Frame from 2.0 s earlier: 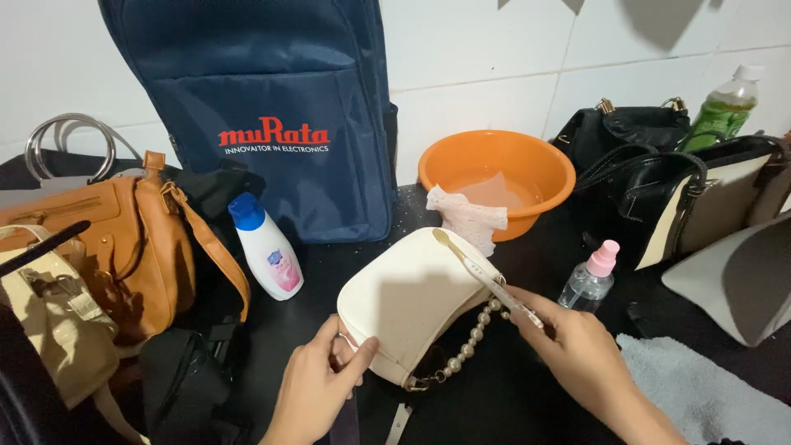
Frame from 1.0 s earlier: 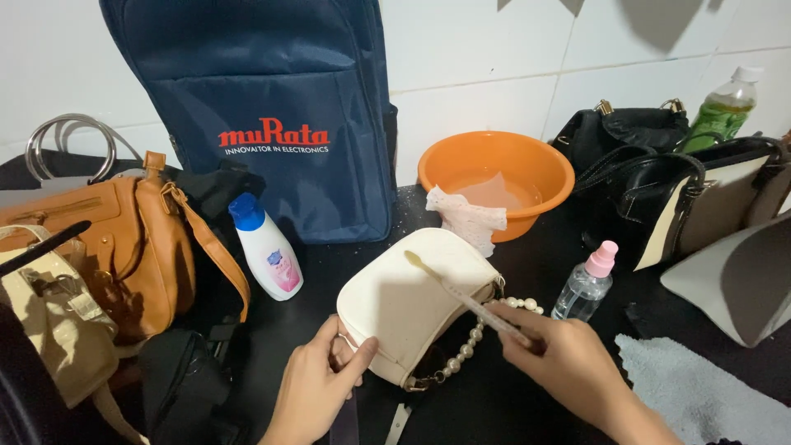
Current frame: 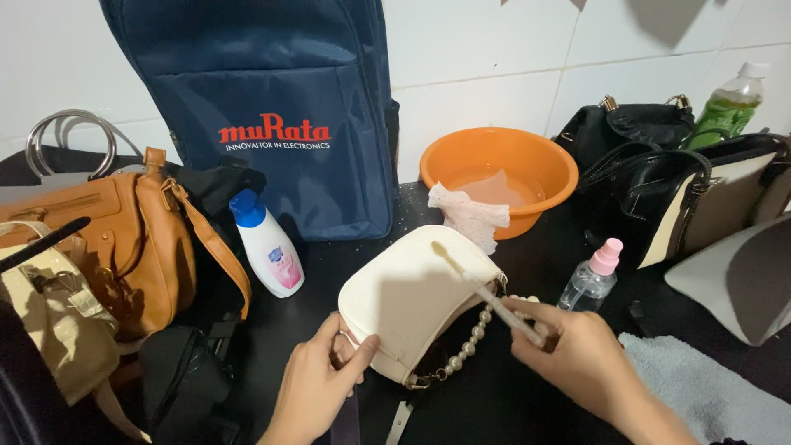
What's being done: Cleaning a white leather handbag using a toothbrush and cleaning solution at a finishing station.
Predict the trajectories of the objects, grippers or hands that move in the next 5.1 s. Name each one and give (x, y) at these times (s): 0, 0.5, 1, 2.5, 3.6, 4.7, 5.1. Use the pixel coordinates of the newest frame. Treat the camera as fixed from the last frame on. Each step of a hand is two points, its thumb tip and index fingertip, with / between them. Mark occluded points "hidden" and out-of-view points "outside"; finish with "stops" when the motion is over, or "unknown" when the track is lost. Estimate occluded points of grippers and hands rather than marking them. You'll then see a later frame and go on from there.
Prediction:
toothbrush: (486, 293) (498, 286) (478, 307) (500, 290) (500, 296) (486, 314) (454, 335)
right hand: (518, 340)/(502, 308) (534, 331)/(514, 304) (525, 348)/(503, 320) (531, 347)/(528, 330) (534, 347)/(535, 335) (535, 357)/(530, 344) (521, 375)/(494, 358)

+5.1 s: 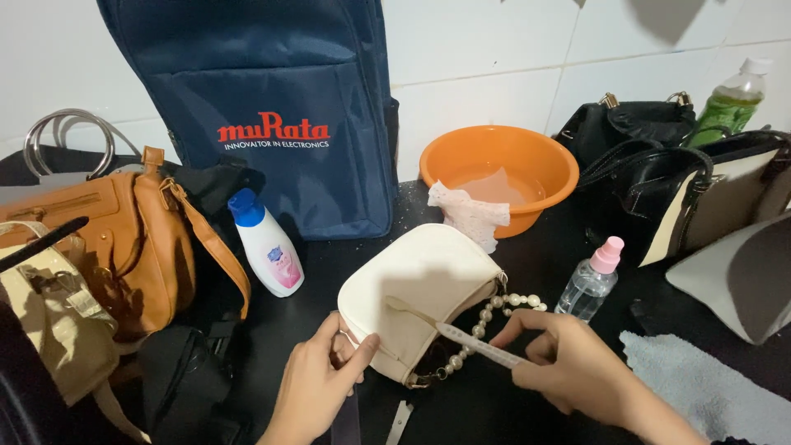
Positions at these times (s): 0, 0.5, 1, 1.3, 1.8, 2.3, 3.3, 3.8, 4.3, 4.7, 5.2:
toothbrush: (455, 334) (444, 325) (449, 328) (445, 322) (496, 309) (480, 352) (519, 306) (473, 341) (499, 287) (480, 289) (478, 288)
left hand: (374, 340)/(359, 350) (373, 341)/(361, 344) (375, 338)/(359, 346) (373, 338)/(361, 343) (376, 338)/(362, 344) (375, 338)/(359, 346) (377, 336)/(363, 353) (371, 334)/(355, 357) (375, 340)/(367, 368) stops
right hand: (522, 374)/(495, 357) (486, 362)/(473, 347) (490, 347)/(490, 370) (485, 349)/(468, 336) (533, 357)/(543, 352) (526, 400)/(534, 391) (554, 360)/(563, 349) (512, 393)/(520, 377) (523, 330)/(536, 327) (500, 328)/(517, 321) (501, 326)/(512, 320)

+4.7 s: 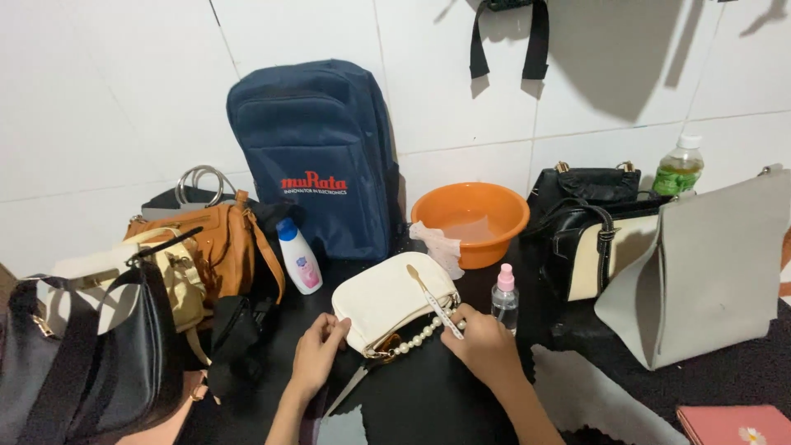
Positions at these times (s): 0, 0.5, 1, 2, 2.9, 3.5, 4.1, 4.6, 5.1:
toothbrush: (434, 302) (432, 301) (431, 300) (409, 311) (413, 317) (414, 316) (421, 316) (421, 314) (417, 310)
left hand: (346, 321)/(338, 339) (345, 320)/(336, 339) (345, 320)/(337, 340) (339, 312)/(335, 339) (324, 293)/(331, 341) (314, 288)/(332, 324) (214, 221)/(232, 238) unknown
right hand: (446, 333)/(459, 330) (446, 331)/(456, 329) (447, 330)/(457, 329) (419, 344)/(423, 340) (425, 350)/(424, 340) (430, 347)/(434, 338) (435, 348)/(436, 335) (434, 344)/(436, 331) (431, 342)/(434, 331)

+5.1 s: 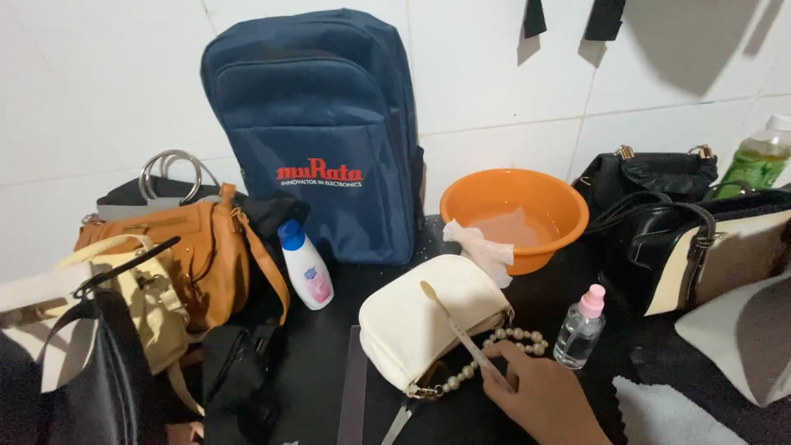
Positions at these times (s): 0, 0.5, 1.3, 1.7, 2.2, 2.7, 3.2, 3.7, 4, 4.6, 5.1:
toothbrush: (462, 334) (464, 335) (502, 308) (490, 317) (504, 305) (498, 310) (484, 319) (480, 315) (502, 309) (499, 318) (487, 332)
white handbag with pearl strap: (431, 318) (431, 318) (431, 318) (431, 318) (428, 323) (428, 325) (428, 325) (428, 326) (428, 326) (428, 327) (396, 318)
right hand: (485, 376)/(484, 359) (483, 375)/(474, 352) (523, 346)/(518, 323) (508, 346)/(501, 328) (523, 343)/(521, 321) (514, 352)/(506, 322) (504, 355)/(493, 327) (504, 357)/(495, 333) (519, 349)/(516, 327) (520, 360)/(514, 339) (513, 371)/(505, 356)

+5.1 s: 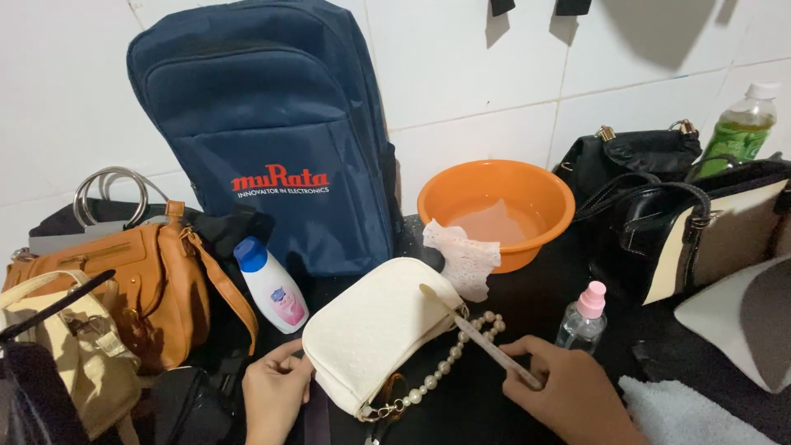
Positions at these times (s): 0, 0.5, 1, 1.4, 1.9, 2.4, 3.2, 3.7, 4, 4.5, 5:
toothbrush: (477, 336) (469, 361) (466, 358) (430, 402) (444, 403) (489, 351) (493, 335) (496, 328) (464, 347) (456, 342) (491, 321)
right hand: (508, 377)/(499, 360) (512, 405)/(509, 391) (495, 387)/(510, 389) (467, 432)/(477, 433) (485, 433)/(488, 428) (519, 394)/(531, 388) (518, 371)/(529, 376) (519, 352)/(515, 346) (502, 381)/(483, 353) (492, 383)/(475, 351) (510, 358)/(506, 331)

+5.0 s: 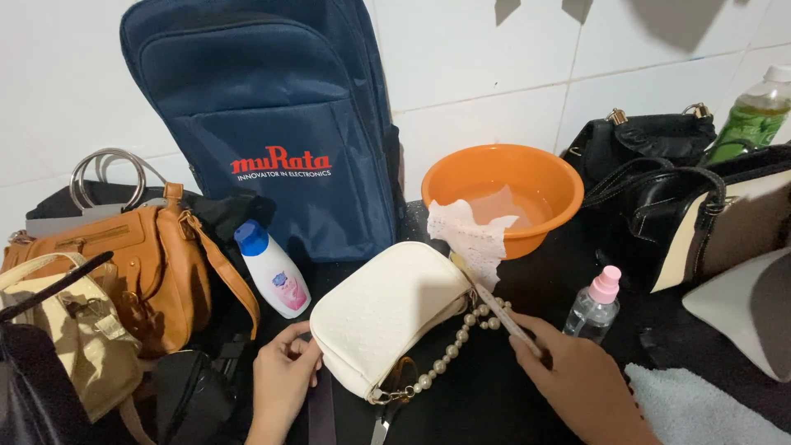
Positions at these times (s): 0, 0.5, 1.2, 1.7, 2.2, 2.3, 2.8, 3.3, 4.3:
toothbrush: (496, 307) (440, 349) (478, 316) (477, 320) (467, 326) (466, 329) (459, 338) (449, 348) (430, 372)
right hand: (514, 343)/(510, 317) (483, 390)/(461, 358) (510, 358)/(495, 331) (510, 368)/(495, 334) (499, 374)/(483, 341) (494, 377)/(480, 341) (489, 388)/(473, 347) (485, 400)/(464, 364) (480, 423)/(451, 385)

